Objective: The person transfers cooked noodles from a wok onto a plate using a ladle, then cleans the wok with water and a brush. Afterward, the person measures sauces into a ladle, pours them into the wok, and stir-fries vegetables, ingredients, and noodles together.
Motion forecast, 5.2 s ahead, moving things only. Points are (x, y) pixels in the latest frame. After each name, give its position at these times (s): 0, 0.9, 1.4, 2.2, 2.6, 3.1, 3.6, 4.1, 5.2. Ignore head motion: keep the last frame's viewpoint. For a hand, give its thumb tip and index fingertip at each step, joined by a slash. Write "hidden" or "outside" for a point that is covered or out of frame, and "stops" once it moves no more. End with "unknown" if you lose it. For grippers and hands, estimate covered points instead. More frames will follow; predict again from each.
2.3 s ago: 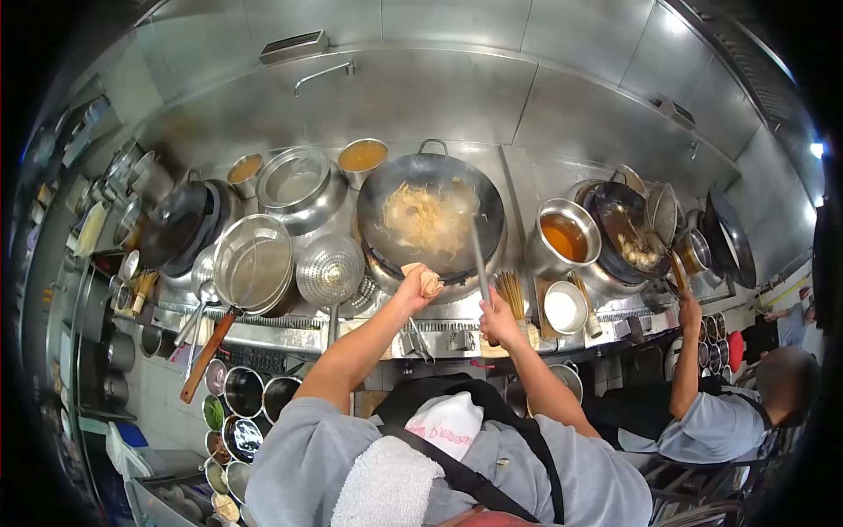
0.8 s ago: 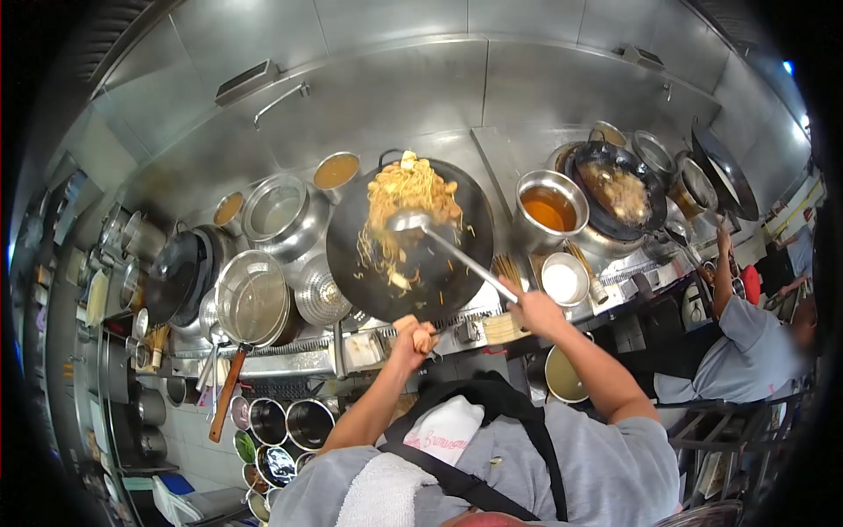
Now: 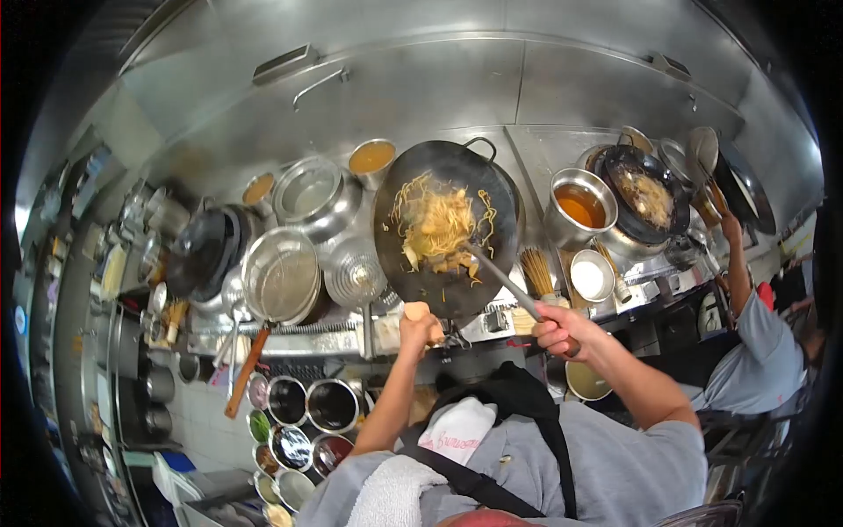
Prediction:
black wok with loop handles: (445, 231) outside outside hidden hidden hidden hidden hidden hidden
long steel ladle: (498, 275) outside outside outside outside outside outside outside outside
small orange cloth: (424, 320) outside outside outside outside outside outside outside outside
stir-fried noodles: (439, 225) outside outside outside outside outside outside outside outside
left hand: (432, 318)/(427, 311) outside outside outside outside outside outside outside outside
right hand: (539, 306)/(540, 311) (516, 499)/(481, 497) outside outside outside outside outside outside outside

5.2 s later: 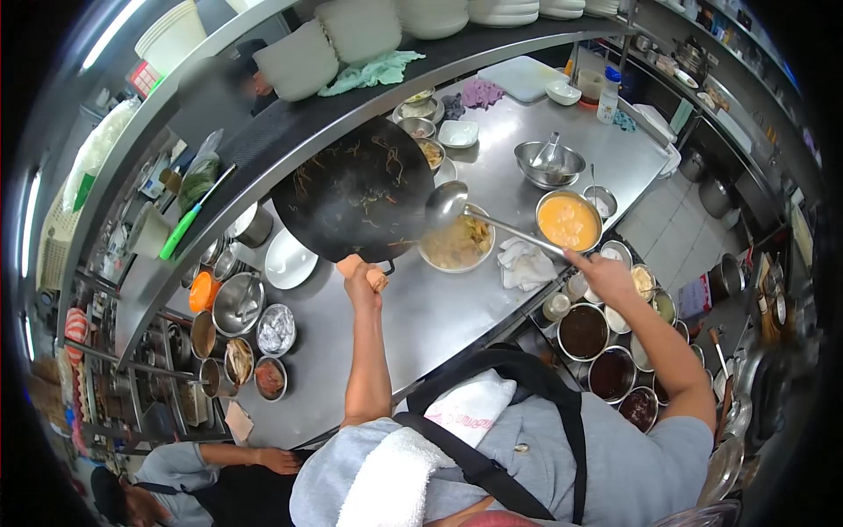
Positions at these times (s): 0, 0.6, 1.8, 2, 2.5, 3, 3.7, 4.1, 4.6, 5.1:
black wok with loop handles: (353, 191) (354, 187) (593, 355) (643, 460) outside stops
long steel ladle: (502, 227) (493, 241) (550, 414) (574, 493) outside hidden hidden hidden hidden hidden
small orange cloth: (362, 271) (357, 268) (467, 415) (527, 473) outside outside outside outside (642, 525) outside
left hand: (367, 264)/(368, 263) (360, 261)/(365, 260) (474, 419)/(483, 415) (531, 480)/(536, 474) outside outside outside outside outside/(634, 526) outside
right hand: (591, 274)/(567, 250) (581, 286)/(561, 264) (513, 495)/(515, 501) outside outside outside unknown

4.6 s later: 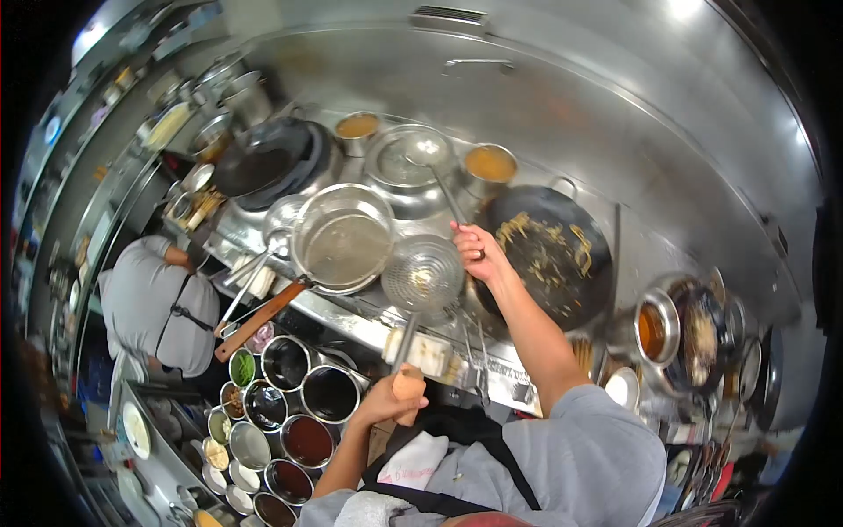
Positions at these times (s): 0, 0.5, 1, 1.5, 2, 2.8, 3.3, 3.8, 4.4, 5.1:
long steel ladle: (445, 192) (532, 276) (574, 313) (491, 199) (423, 195) (531, 305) (513, 300) (519, 309) (502, 292) (423, 306)
small orange cloth: (408, 389) (531, 394) (535, 423) (412, 393) (354, 350) (522, 363) (524, 348) (532, 366) (503, 366) (425, 414)
bamboo wok brush: (581, 356) (581, 356) (581, 356) (581, 356) (581, 356) (581, 356) (576, 369) (551, 264) (592, 264) (565, 303)
left hand: (424, 403)/(417, 387) (539, 415)/(535, 385) (538, 443)/(533, 412) (425, 409)/(406, 381) (376, 371)/(362, 340) (520, 336)/(543, 360) (513, 326)/(542, 346) (521, 342)/(542, 361) (509, 388)/(495, 363) (444, 424)/(429, 404)
right hand: (464, 227)/(456, 224) (591, 348)/(589, 351) (602, 406)/(600, 393) (515, 277)/(516, 275) (433, 216)/(427, 217) (561, 366)/(551, 367) (566, 405)/(587, 386) (569, 299)/(570, 272) (607, 295)/(607, 281) (593, 306)/(589, 288)

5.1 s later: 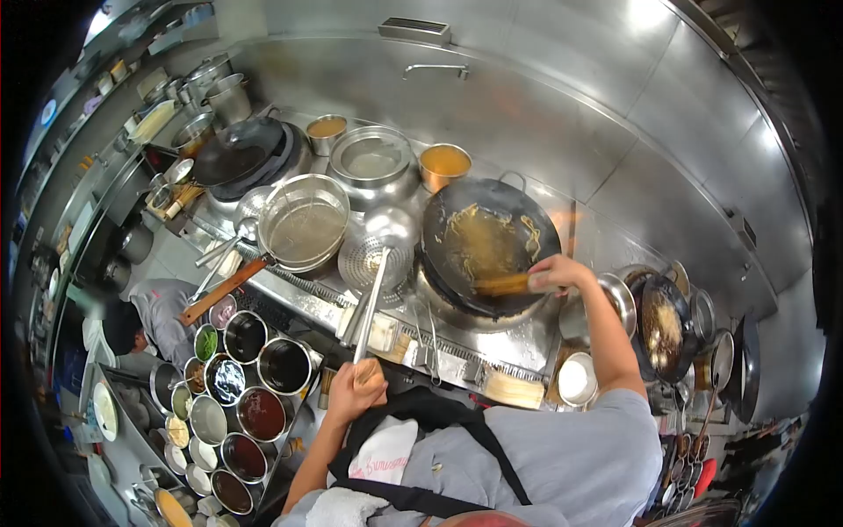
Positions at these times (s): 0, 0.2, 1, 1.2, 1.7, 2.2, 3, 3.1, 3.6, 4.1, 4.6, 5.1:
long steel ladle: (375, 287) (361, 302) (369, 303) (366, 315) stops
small orange cloth: (367, 375) (357, 378) (379, 343) (441, 332) (486, 330) (492, 340) (499, 331) (499, 332) (491, 332) (488, 336) (484, 339) (480, 342)
bamboo wok brush: (511, 283) (468, 226) (482, 235) (467, 264) (474, 264) (495, 277) (508, 228) (507, 250) (493, 258) (507, 253) (508, 245) (484, 213)
left hand: (385, 387)/(371, 366) (377, 388)/(361, 370) (393, 358)/(378, 331) (446, 347)/(438, 318) (483, 344)/(482, 326) (490, 347)/(486, 330) (502, 338)/(495, 324) (502, 338)/(494, 323) (493, 349)/(492, 338) (496, 328)/(495, 311) (494, 329)/(488, 320) (478, 357)/(481, 335)
right hand: (532, 277)/(530, 263) (484, 234)/(485, 230) (492, 236)/(494, 233) (486, 276)/(486, 266) (487, 282)/(489, 264) (507, 287)/(512, 277) (514, 251)/(519, 239) (519, 273)/(522, 259) (503, 276)/(505, 260) (526, 261)/(524, 254) (506, 256)/(502, 250) (487, 234)/(495, 223)

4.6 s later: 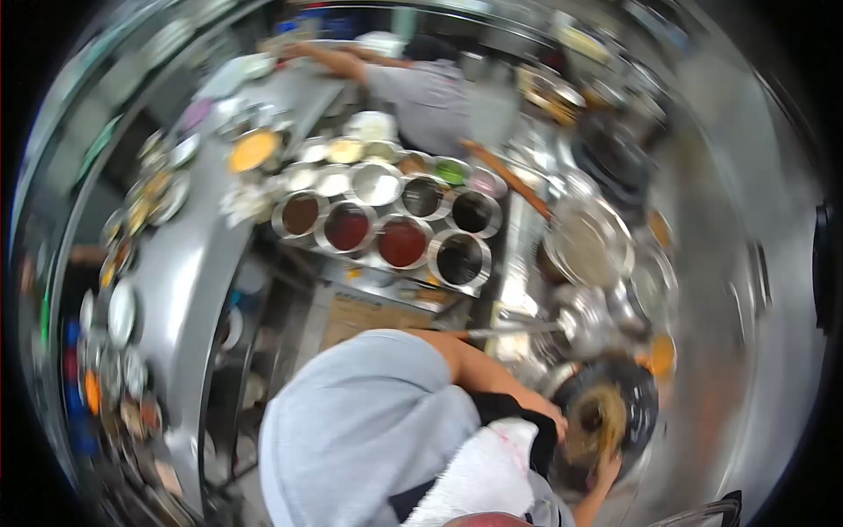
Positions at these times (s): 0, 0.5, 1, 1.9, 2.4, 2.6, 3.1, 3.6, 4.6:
black wok with loop handles: (606, 422) (618, 426) (620, 425) (619, 423) (619, 424) (618, 427) (619, 430) (619, 429) (623, 434)
bamboo wok brush: (609, 441) (636, 410) (632, 407) (624, 422) (624, 460) (616, 419) (621, 399) stops
left hand: (539, 453)/(544, 446) (517, 447)/(537, 445) (517, 442)/(537, 439) (517, 436)/(536, 433) (538, 449)/(545, 444) stops
right hand: (606, 444)/(608, 439) (619, 420)/(627, 423) (626, 418)/(630, 420) (621, 432)/(621, 431) (608, 472)/(612, 472) (594, 433)/(605, 434) (602, 412)/(614, 412) (604, 418)/(608, 419) (605, 405)/(613, 409)

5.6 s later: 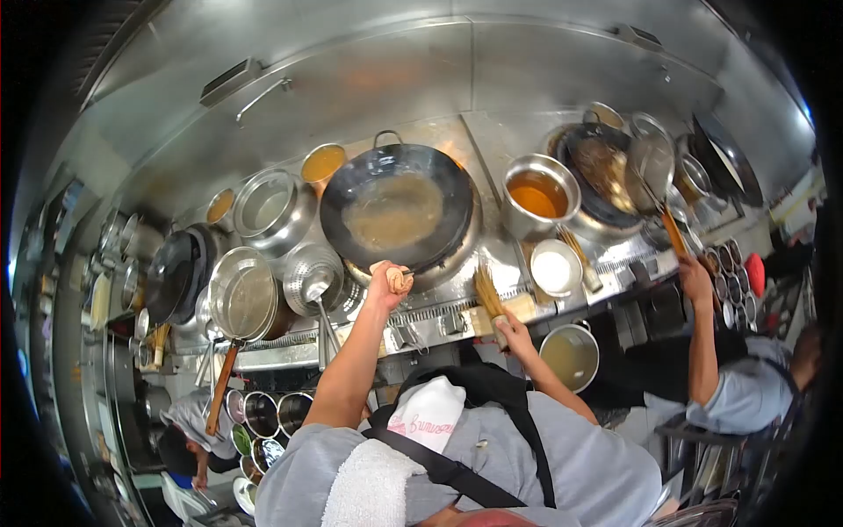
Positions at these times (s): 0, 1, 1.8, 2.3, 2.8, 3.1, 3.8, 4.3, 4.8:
black wok with loop handles: (396, 208) (414, 225) (436, 212) (408, 234) (388, 229) (393, 204) (390, 213) stops
long steel ladle: (325, 320) (325, 320) (325, 320) (325, 320) (325, 320) (325, 320) (381, 268) (571, 220) (581, 226)
small orange cloth: (396, 277) (364, 284) (363, 292) (361, 325) (358, 303) (391, 272) (357, 377) (425, 289) (432, 291)
bamboo wok brush: (491, 300) (458, 291) (408, 266) (390, 250) (513, 276) stops
left hand: (391, 263)/(395, 265) (370, 276)/(374, 279) (378, 295)/(362, 280) (373, 324)/(352, 308) (356, 290)/(363, 294) (388, 257)/(396, 261) (361, 389)/(369, 358) (434, 305)/(417, 282) (436, 305)/(420, 281)
right hand: (498, 321)/(506, 303) (478, 316)/(477, 291) (422, 287)/(418, 269) (400, 292)/(404, 265) (505, 299)/(520, 280) (410, 358)/(408, 347) (436, 343)/(422, 335) (584, 294)/(592, 282) (595, 287)/(591, 284)

